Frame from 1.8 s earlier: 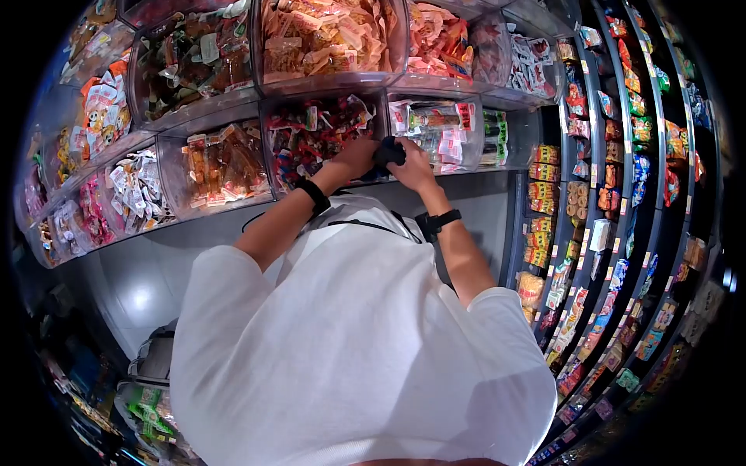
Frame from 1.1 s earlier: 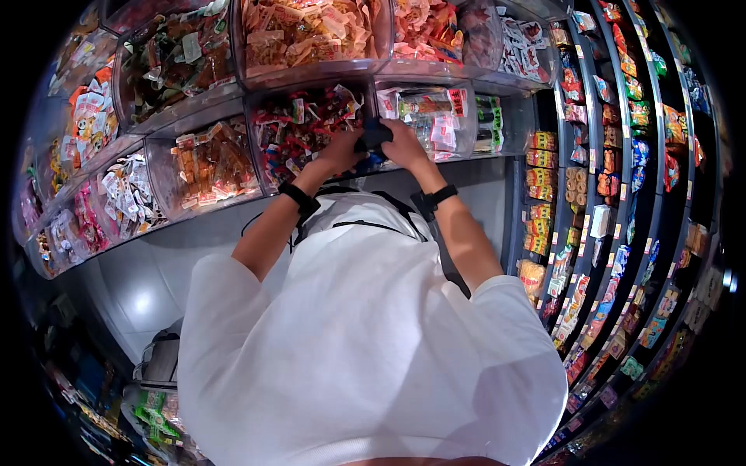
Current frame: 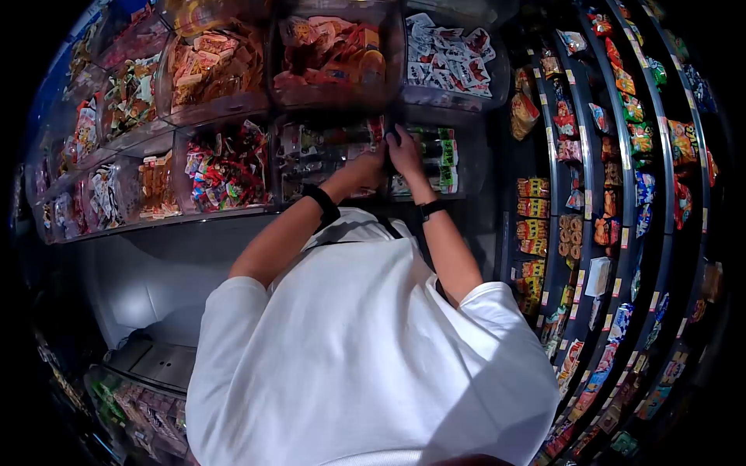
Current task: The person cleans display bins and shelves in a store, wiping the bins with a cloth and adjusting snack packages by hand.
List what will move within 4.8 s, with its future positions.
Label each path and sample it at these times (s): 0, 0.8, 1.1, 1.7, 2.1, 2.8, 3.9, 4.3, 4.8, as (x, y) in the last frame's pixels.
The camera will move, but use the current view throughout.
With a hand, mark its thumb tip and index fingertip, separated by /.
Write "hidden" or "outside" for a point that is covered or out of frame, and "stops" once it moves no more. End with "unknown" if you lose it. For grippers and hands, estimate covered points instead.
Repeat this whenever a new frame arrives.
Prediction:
dark blue cleaning cloth: (390, 141) (390, 158) (394, 139) (393, 140) (394, 166) (386, 178) (447, 132) (416, 134) (484, 137)
left hand: (389, 170)/(388, 142) (380, 176)/(383, 151) (393, 167)/(387, 125) (392, 156)/(386, 132) (389, 181)/(390, 177) (389, 197)/(388, 196) (448, 151)/(433, 119) (425, 149)/(407, 119) (491, 151)/(474, 132)
right hand: (389, 133)/(397, 122) (395, 142)/(397, 133) (393, 119)/(397, 110) (387, 121)/(389, 108) (395, 159)/(394, 144) (392, 180)/(392, 165) (440, 116)/(444, 109) (415, 114)/(419, 107) (485, 121)/(487, 117)

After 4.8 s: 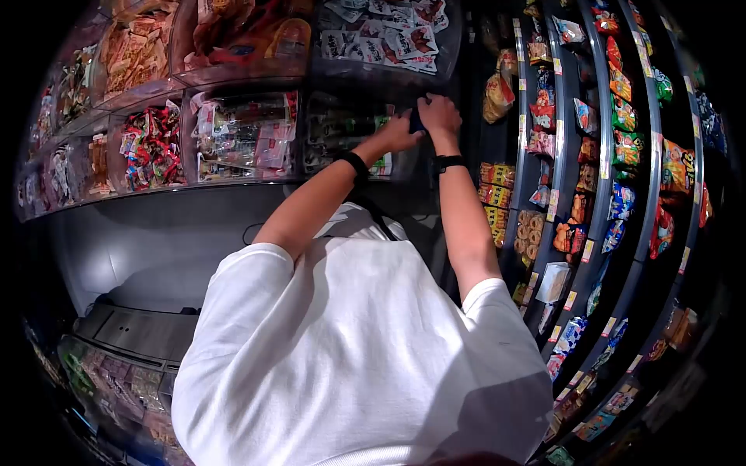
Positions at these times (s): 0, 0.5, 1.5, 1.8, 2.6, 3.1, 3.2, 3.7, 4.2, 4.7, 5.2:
dark blue cleaning cloth: (417, 119) (417, 155) (419, 164) (415, 162) (335, 158) (337, 176) (316, 176) (326, 178) (325, 170) (320, 123) (301, 128)
left hand: (422, 136)/(408, 111) (414, 173)/(406, 149) (418, 183)/(405, 162) (419, 176)/(409, 154) (315, 184)/(314, 170) (291, 174)/(290, 161) (290, 174)/(289, 160) (294, 171)/(290, 159) (303, 151)/(288, 154) (290, 135)/(301, 116) (283, 159)/(295, 125)
right hand: (421, 100)/(427, 95) (416, 138)/(428, 139) (413, 158)/(417, 146) (413, 148)/(419, 137) (333, 169)/(333, 148) (345, 186)/(334, 162) (326, 185)/(319, 162) (350, 182)/(338, 164) (340, 179)/(327, 159) (312, 121)/(325, 103) (296, 131)/(319, 114)

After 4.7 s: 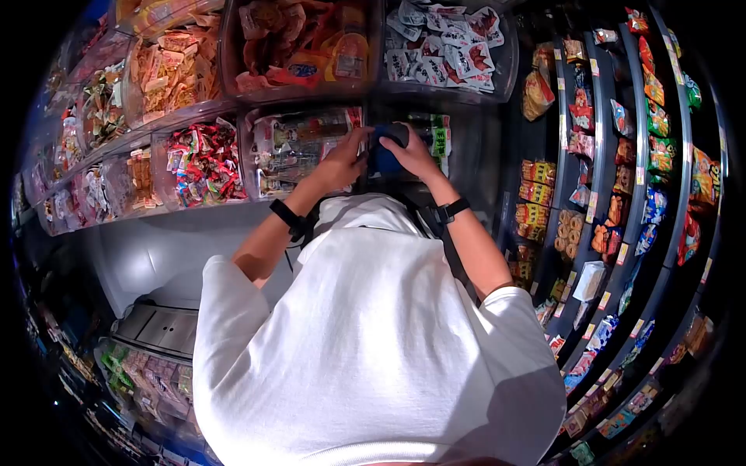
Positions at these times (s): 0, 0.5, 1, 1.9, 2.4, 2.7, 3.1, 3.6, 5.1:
dark blue cleaning cloth: (389, 144) (371, 149) (372, 171) (357, 198) (256, 217) (277, 209) (350, 208) (299, 219) (186, 225)
left hand: (364, 160)/(373, 139) (357, 182)/(368, 149) (365, 198)/(364, 182) (337, 218)/(333, 209) (268, 218)/(284, 224) (274, 212)/(287, 208) (345, 213)/(351, 215) (283, 203)/(289, 201) (185, 236)/(182, 230)
right hand: (382, 143)/(392, 123) (365, 151)/(384, 132) (366, 178)/(381, 157) (353, 216)/(355, 189) (264, 229)/(257, 208) (278, 231)/(275, 208) (348, 230)/(354, 209) (300, 235)/(301, 217) (194, 231)/(186, 215)

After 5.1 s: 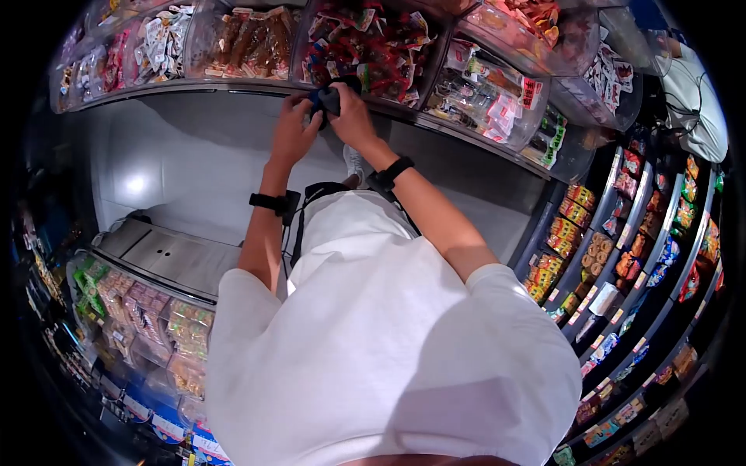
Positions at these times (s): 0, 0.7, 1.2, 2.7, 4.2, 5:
dark blue cleaning cloth: (328, 99) (449, 62) (453, 34) outside (290, 39) (340, 94)
left hand: (321, 112)/(315, 103) (438, 69)/(434, 48) (437, 35)/(449, 13) (325, 17)/outside (287, 69)/(288, 46) (316, 106)/(331, 85)
right hand: (330, 112)/(335, 86) (452, 77)/(469, 60) (448, 49)/(465, 33) unknown

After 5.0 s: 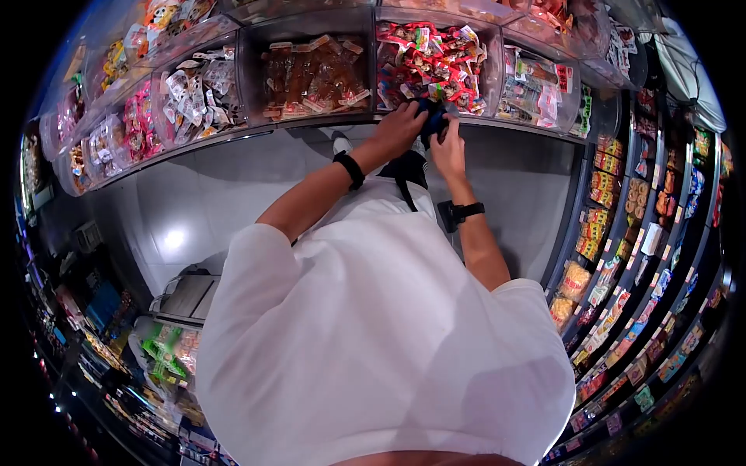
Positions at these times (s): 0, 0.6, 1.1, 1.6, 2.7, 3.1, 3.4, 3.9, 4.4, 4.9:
dark blue cleaning cloth: (431, 118) (341, 120) (416, 119) (489, 91) (288, 12) (335, 19) (287, 19) (288, 12) (353, 4) outside
left hand: (413, 133)/(424, 111) (347, 140)/(332, 119) (397, 136)/(404, 110) (484, 91)/(478, 74) (277, 43)/(276, 24) (352, 51)/(351, 39) (282, 34)/(303, 27) (259, 15)/(273, 14) outside outside
right hand: (432, 133)/(443, 116) (363, 137)/(349, 108) (435, 170)/(423, 158) (482, 120)/(505, 81) (299, 11)/outside (330, 1)/outside (290, 14)/outside (304, 11)/outside (363, 31)/(381, 0) outside

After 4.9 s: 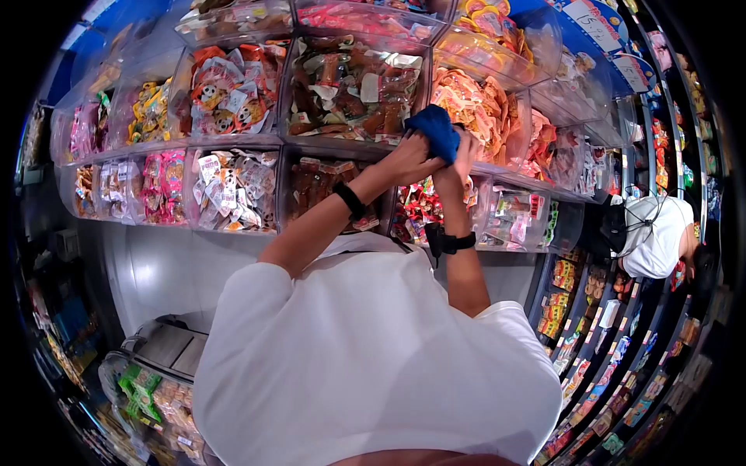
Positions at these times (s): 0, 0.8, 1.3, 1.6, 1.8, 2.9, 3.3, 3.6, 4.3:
dark blue cleaning cloth: (435, 132) (429, 151) (403, 169) (399, 186) (399, 165) (393, 167) (391, 220) (384, 241) (319, 242)
left hand: (443, 159)/(440, 143) (434, 174)/(428, 146) (412, 180)/(401, 172) (414, 193)/(404, 187) (409, 175)/(398, 170) (395, 176)/(396, 172) (387, 231)/(383, 222) (381, 245)/(369, 241) (322, 243)/(310, 232)
right hand: (437, 147)/(455, 127) (412, 173)/(431, 139) (401, 187)/(410, 161) (399, 204)/(395, 190) (401, 186)/(403, 174) (407, 189)/(405, 172) (400, 237)/(399, 220) (387, 255)/(389, 240) (322, 267)/(325, 253)

